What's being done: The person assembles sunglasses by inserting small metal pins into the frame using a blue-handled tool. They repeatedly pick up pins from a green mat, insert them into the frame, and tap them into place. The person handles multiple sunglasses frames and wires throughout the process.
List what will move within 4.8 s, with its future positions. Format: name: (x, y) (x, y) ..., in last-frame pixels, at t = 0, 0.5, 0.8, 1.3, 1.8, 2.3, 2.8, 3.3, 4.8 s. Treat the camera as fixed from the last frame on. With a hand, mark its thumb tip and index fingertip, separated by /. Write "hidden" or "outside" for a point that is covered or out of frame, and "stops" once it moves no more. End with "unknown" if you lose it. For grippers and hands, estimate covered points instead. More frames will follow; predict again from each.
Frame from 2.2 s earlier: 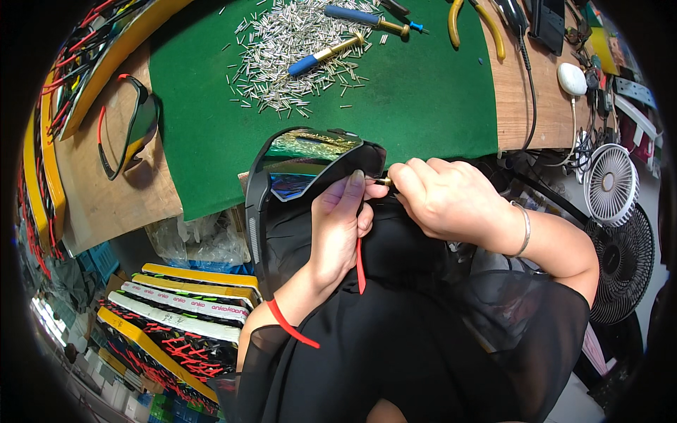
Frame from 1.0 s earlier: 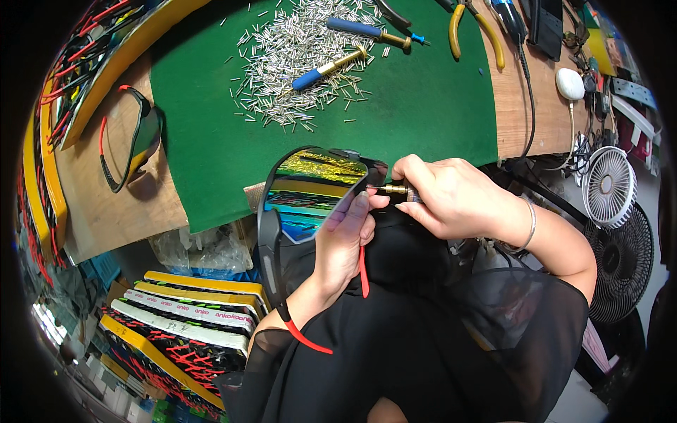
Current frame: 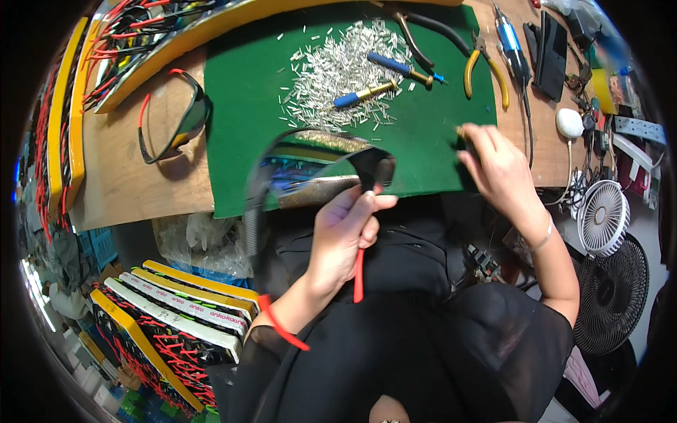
black sunglasses with red temple tips: (307, 164) (366, 177) (370, 161) (319, 157) (330, 165) (343, 180) (340, 181) (346, 185) (327, 134)
green-handled tool with brass tip: (463, 134) (481, 135) stops
blue and brass screwdriver: (363, 95) (363, 95) (363, 95) (363, 95) (364, 88) (418, 200) (417, 203) (405, 205) (412, 117)
left hand: (365, 194)/(379, 191) (373, 188)/(379, 188) (370, 189)/(378, 182) (372, 208)/(383, 205) (376, 209)/(388, 206) (378, 207)/(394, 209) (378, 205)/(393, 208) (376, 207)/(388, 207) (375, 179)/(389, 177)
right hand: (462, 163)/(466, 138) (391, 171)/(377, 153) (386, 158)/(375, 150) (404, 133)/(398, 114) (376, 94)/(375, 83) (417, 207)/(420, 200) (415, 206)/(416, 200) (413, 211)/(413, 202) (376, 149)/(369, 134)

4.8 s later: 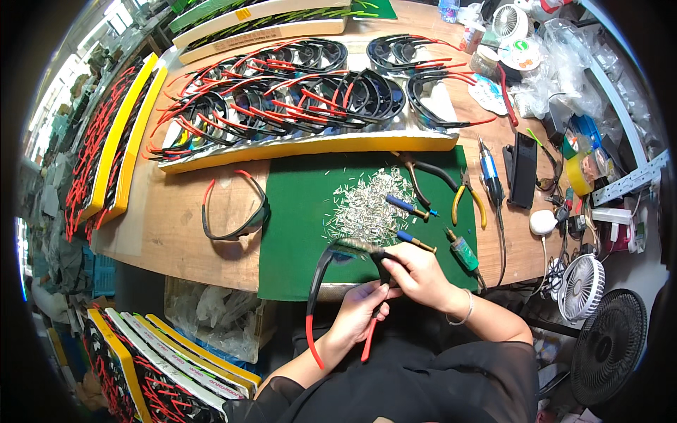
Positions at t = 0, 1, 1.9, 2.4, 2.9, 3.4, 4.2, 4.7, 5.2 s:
black sunglasses with red temple tips: (354, 250) (364, 314) (203, 278) (203, 252) stops
black sunglasses with red temple tips: (248, 224) (248, 224) (245, 228) (311, 286) (327, 280) (351, 276) (354, 286) (346, 287) (345, 294)
blue and brass screwdriver: (415, 241) (415, 241) (415, 241) (415, 241) (415, 241) (415, 241) (411, 236) (427, 286) (416, 294)
left hand: (384, 284)/(395, 283) (363, 279)/(366, 261) (174, 268)/(186, 265) (190, 236)/(173, 240) (320, 269)/(316, 247) (347, 262)/(348, 249) (386, 303)/(396, 308) (384, 303)/(395, 308) unknown
right hand: (387, 263)/(383, 252) (370, 245)/(366, 233) (277, 217)/(269, 211) (364, 279)/(355, 274) (397, 298)/(410, 253) (393, 326)/(394, 315) (420, 251)/(422, 240) (430, 291)/(434, 288) (415, 302)/(420, 297)

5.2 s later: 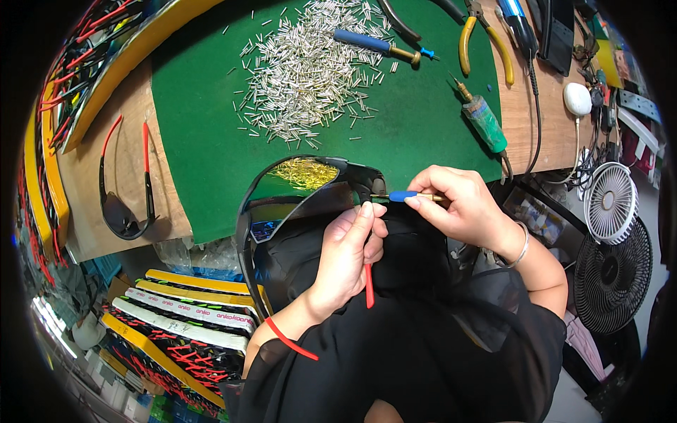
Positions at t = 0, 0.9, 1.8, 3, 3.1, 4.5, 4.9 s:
black sunglasses with red temple tips: (306, 200) (307, 217) (309, 136) (313, 167) (312, 169) (307, 191) (301, 207)
blue and brass screwdriver: (415, 197) (387, 192) (377, 90) (397, 91) (409, 100) (398, 204) (384, 201)
right hand: (414, 203)/(420, 195) (405, 208)/(401, 196) (396, 128)/(391, 89) (410, 103)/(419, 92) (416, 110)/(425, 100) (405, 212)/(422, 205) (408, 213)/(419, 211)

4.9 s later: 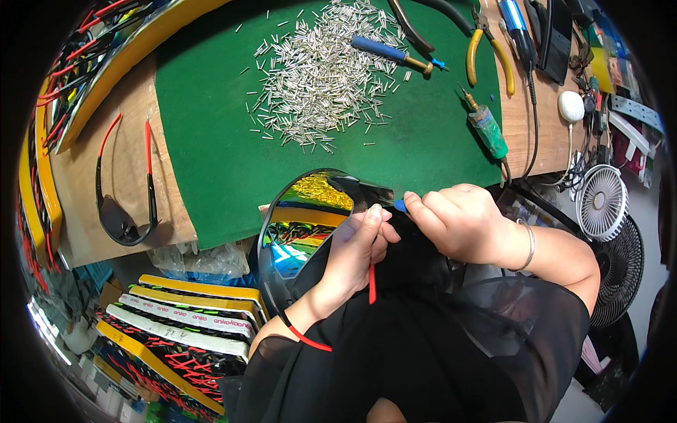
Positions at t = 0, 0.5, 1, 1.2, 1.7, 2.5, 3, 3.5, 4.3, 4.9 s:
black sunglasses with red temple tips: (309, 211) (319, 203) (315, 193) (317, 192) (318, 180) (314, 183) (323, 181) stops
blue and brass screwdriver: (402, 205) (417, 205) (408, 201) (417, 203) (409, 200) (417, 203) (407, 199) (423, 201) stops
right hand: (416, 216)/(427, 214) (407, 211)/(431, 202) (411, 215)/(428, 197) (412, 215)/(424, 196) (414, 211)/(424, 199) (414, 215)/(427, 192) (415, 210)/(431, 189) (412, 216)/(434, 196) stops

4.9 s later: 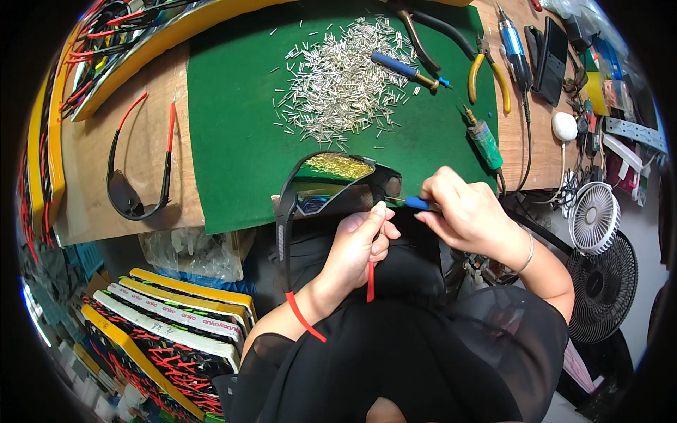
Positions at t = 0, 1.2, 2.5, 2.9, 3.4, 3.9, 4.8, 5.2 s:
black sunglasses with red temple tips: (332, 180) (329, 182) (327, 181) (328, 180) (331, 174) (325, 169) (300, 178) (317, 191)
blue and brass screwdriver: (423, 204) (420, 204) (416, 204) (422, 206) (413, 203) (426, 214) (426, 239) (388, 32)
left hand: (376, 203)/(392, 214) (376, 204)/(391, 214) (376, 203)/(391, 214) (376, 204)/(391, 215) (377, 202)/(391, 215) (379, 210)/(391, 216) (360, 210)/(369, 205) (370, 216)/(377, 214)
right hand: (417, 218)/(437, 201) (420, 216)/(434, 199) (423, 217)/(429, 197) (419, 217)/(431, 200) (419, 215)/(429, 198) (426, 226)/(434, 211) (415, 251)/(423, 239) (395, 48)/(406, 43)

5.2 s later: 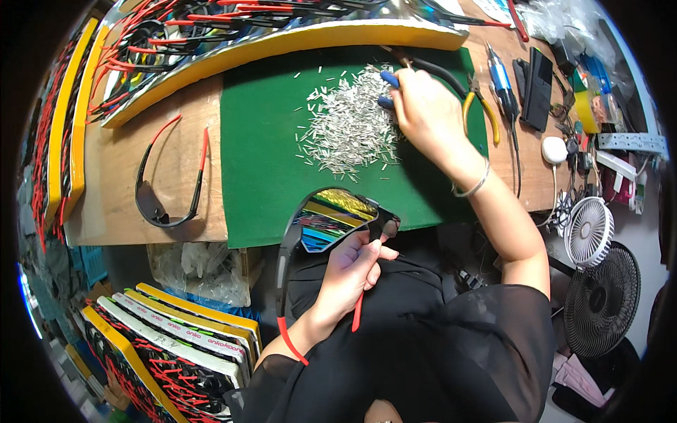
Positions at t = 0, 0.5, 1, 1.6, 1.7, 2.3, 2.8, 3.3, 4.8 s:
black sunglasses with red temple tips: (330, 217) (399, 216) (434, 170) (422, 212) (420, 219) (380, 191) (346, 209) (340, 210) (350, 207)
green-handled tool with brass tip: (475, 173) (475, 173) (475, 173) (475, 173) (475, 173) (475, 173) (467, 165) (415, 175) (426, 255)
left hand: (376, 239)/(382, 238) (387, 233)/(395, 232) (395, 244)/(400, 234) (390, 244)/(394, 233) (389, 245)/(393, 235) (384, 238)/(394, 242) (385, 241)/(392, 251) (384, 237)/(394, 248) (379, 233)/(392, 245)
right hand: (397, 94)/(406, 89) (410, 222)/(400, 195) (415, 200)/(408, 217) (407, 229)/(399, 216) (411, 226)/(400, 215) (398, 215)/(396, 224) (461, 173)/(473, 147) (420, 188)/(419, 161) (431, 261)/(404, 242)

